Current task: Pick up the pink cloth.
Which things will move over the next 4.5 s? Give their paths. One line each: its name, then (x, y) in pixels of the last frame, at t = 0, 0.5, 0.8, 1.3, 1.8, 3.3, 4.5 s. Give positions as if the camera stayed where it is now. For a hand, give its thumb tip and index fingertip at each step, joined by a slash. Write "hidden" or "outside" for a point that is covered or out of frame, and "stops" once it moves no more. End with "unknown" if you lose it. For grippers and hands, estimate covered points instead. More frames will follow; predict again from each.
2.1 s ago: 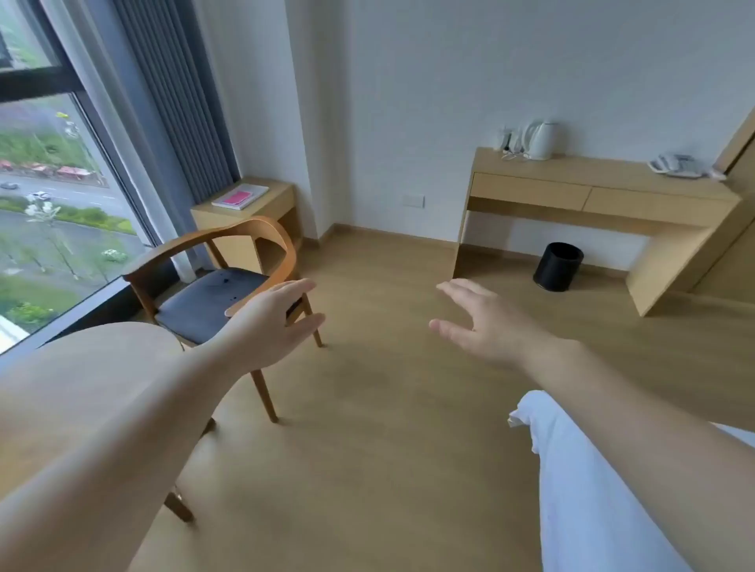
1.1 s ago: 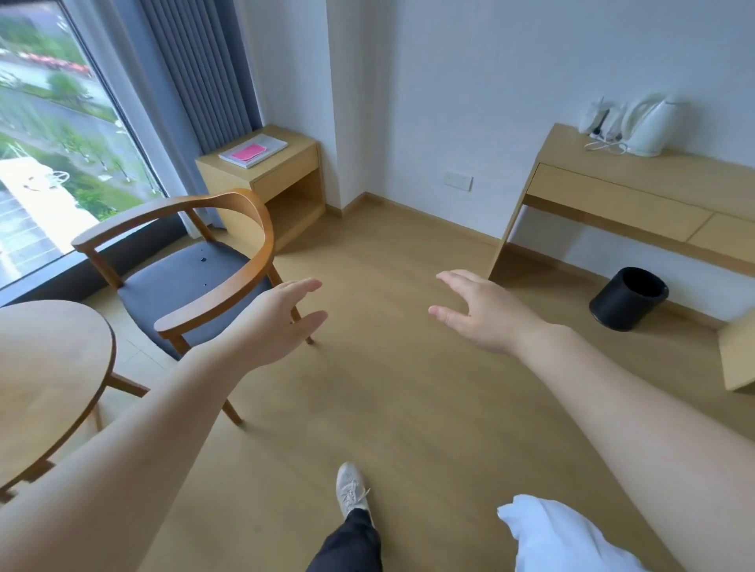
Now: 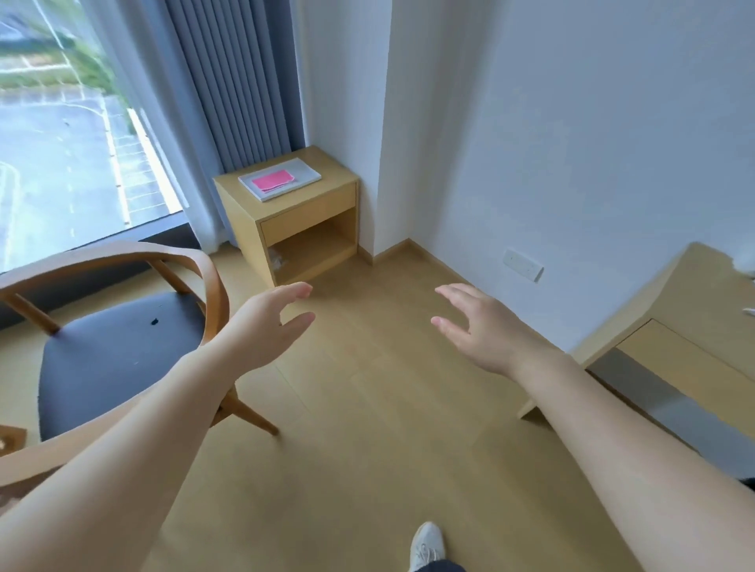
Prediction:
pink cloth with white trim: (272, 180) (272, 180) (272, 180) (272, 180) (272, 180) (272, 180) (230, 118)
left hand: (311, 314)/(311, 283) (332, 242)/(324, 226) (326, 199)/(322, 188) (318, 156)/(316, 149) (308, 132)/(304, 129) (257, 178)/(258, 178) (222, 128)/(223, 130)
right hand: (435, 315)/(436, 284) (436, 223)/(429, 207) (413, 179)/(409, 169) (378, 138)/(373, 132) (349, 109)/(341, 107) (287, 169)/(286, 174) (236, 103)/(231, 105)

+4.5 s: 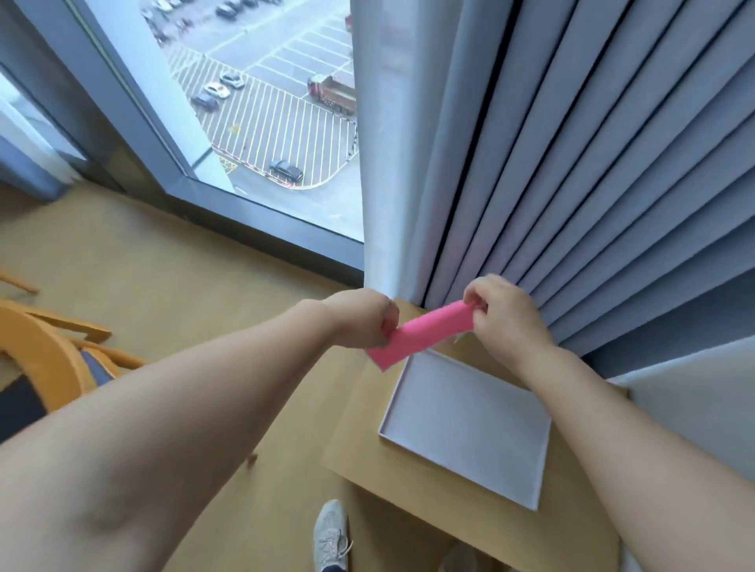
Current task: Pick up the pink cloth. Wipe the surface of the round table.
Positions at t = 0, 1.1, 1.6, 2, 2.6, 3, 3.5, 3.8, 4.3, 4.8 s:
pink cloth with white trim: (425, 331) hidden hidden hidden hidden hidden hidden outside outside outside

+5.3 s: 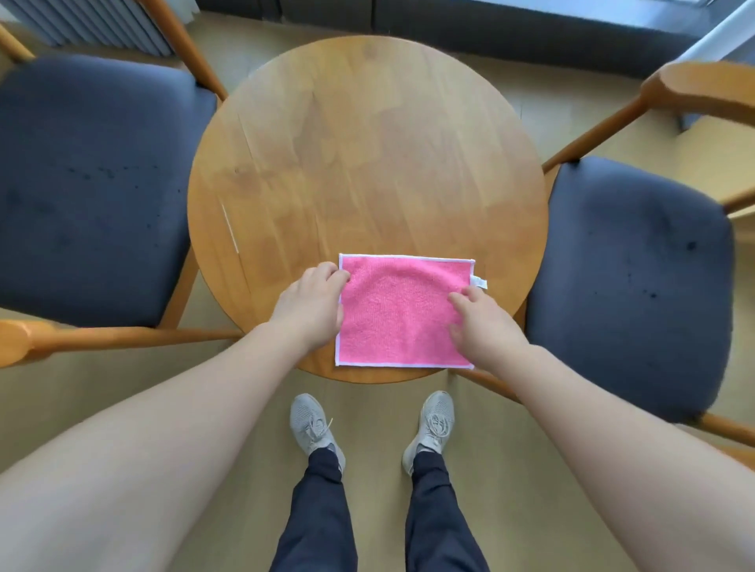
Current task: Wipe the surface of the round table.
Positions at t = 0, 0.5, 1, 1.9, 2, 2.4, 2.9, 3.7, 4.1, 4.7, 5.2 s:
pink cloth with white trim: (405, 311) (407, 314) (453, 304) (492, 243) (477, 251) (433, 255) (477, 206) (464, 178) (431, 185) (468, 110) (427, 86)
left hand: (339, 300)/(345, 269) (335, 278)/(334, 246) (376, 242)/(373, 211) (367, 210)/(360, 177) (367, 210)/(360, 176) (369, 195)/(359, 163) (364, 178)/(357, 147) (361, 179)/(355, 150) (358, 177)/(349, 151) stops
right hand: (454, 321)/(451, 295) (362, 321)/(377, 281) (417, 314)/(428, 274) (458, 239)/(484, 209) (437, 246)/(460, 214) (397, 261)/(408, 223) (442, 208)/(454, 175) (427, 173)/(447, 142) (393, 187)/(404, 151) (436, 108)/(451, 80) (388, 86)/(399, 55)

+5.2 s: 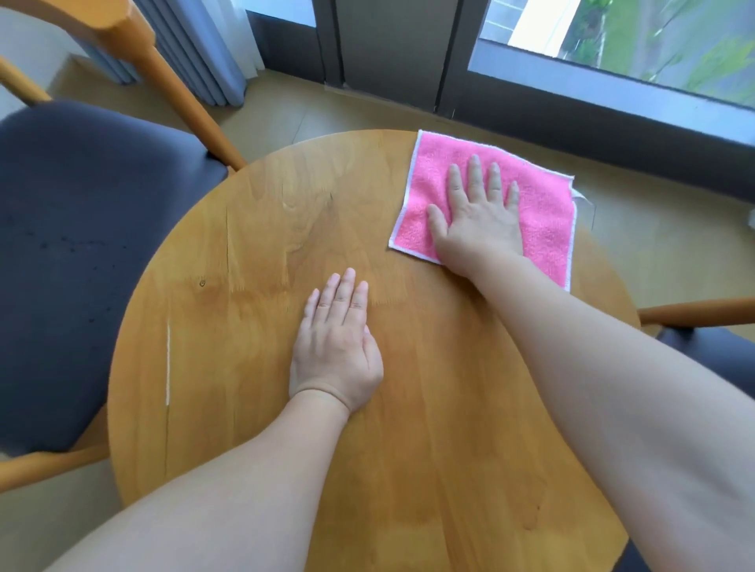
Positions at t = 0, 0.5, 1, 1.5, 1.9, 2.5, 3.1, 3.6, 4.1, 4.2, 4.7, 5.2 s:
pink cloth with white trim: (487, 210) (463, 285) (448, 385) (416, 268) (371, 190) (318, 209) (367, 365) (316, 320) (232, 265) (228, 267) (243, 316) (303, 483)
left hand: (360, 326)/(357, 281) (362, 323)/(350, 275) (239, 370)/(233, 314) (232, 364)/(223, 317) (220, 367)/(208, 322) (220, 366)/(205, 319) (217, 369)/(202, 319) (157, 423)/(149, 367) (150, 423)/(138, 372) (147, 423)/(129, 374) (147, 429)/(129, 379) (118, 530)/(108, 477)
right hand: (432, 204)/(455, 164) (400, 286)/(423, 236) (386, 384)/(415, 323) (358, 273)/(379, 221) (315, 196)/(334, 151) (262, 231)/(271, 180) (311, 390)/(318, 325) (259, 343)/(270, 281) (167, 283)/(182, 228) (162, 289)/(176, 233) (187, 352)/(190, 291) (249, 515)/(248, 442)

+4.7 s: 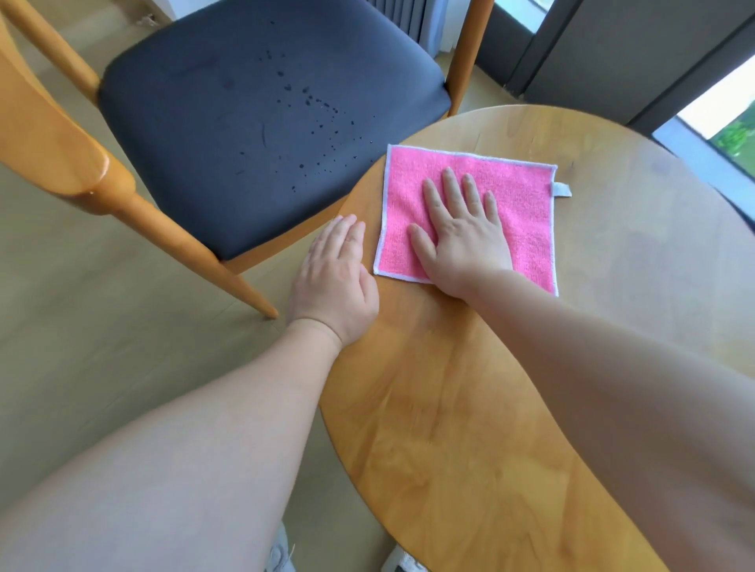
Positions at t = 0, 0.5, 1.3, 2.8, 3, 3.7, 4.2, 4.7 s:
pink cloth with white trim: (468, 219) (475, 376) (398, 234) (482, 456) (493, 455) (443, 451) (416, 420) (239, 390)
left hand: (360, 265)/(356, 220) (311, 330)/(306, 287) (247, 358)/(248, 325) (315, 390)/(321, 351) (330, 386)/(334, 349) (367, 405)/(385, 385) (371, 406)/(367, 396) (227, 386)/(192, 410)
right hand: (412, 224)/(428, 178) (414, 378)/(432, 321) (340, 236)/(361, 188) (426, 474)/(436, 402) (444, 471)/(460, 394) (419, 468)/(443, 404) (458, 448)/(448, 438) (295, 365)/(289, 336)

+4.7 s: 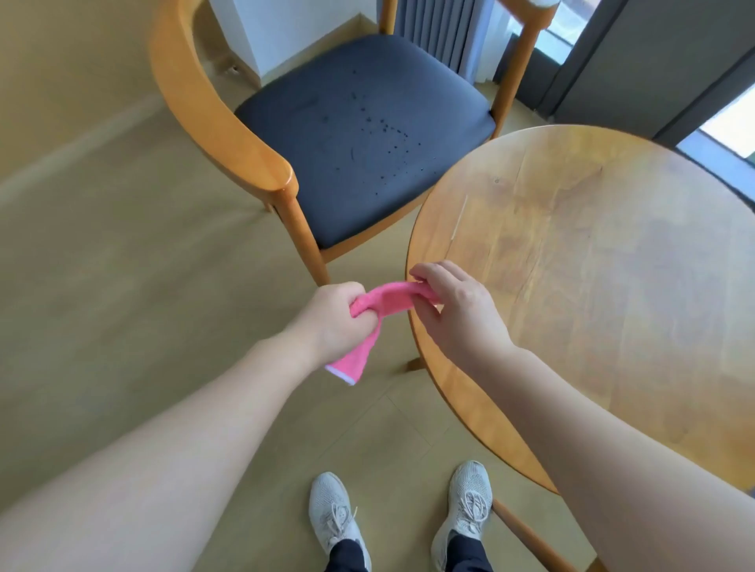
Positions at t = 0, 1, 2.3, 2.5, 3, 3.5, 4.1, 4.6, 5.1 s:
pink cloth with white trim: (380, 309) (415, 272) (475, 152) (495, 142) (542, 128) (598, 129) (668, 153) (708, 175) outside
left hand: (369, 309)/(353, 320) (449, 286)/(392, 273) (507, 176)/(467, 142) (524, 167)/(488, 131) (579, 156)/(549, 118) (642, 167)/(614, 128) (717, 208)/(695, 169) (748, 239)/(730, 203) outside
right hand: (416, 293)/(412, 275) (525, 278)/(514, 270) (598, 222)/(590, 205) (605, 217)/(600, 202) (639, 250)/(637, 236) (676, 281)/(676, 266) (716, 323)/(716, 306) (751, 355)/(749, 337) outside

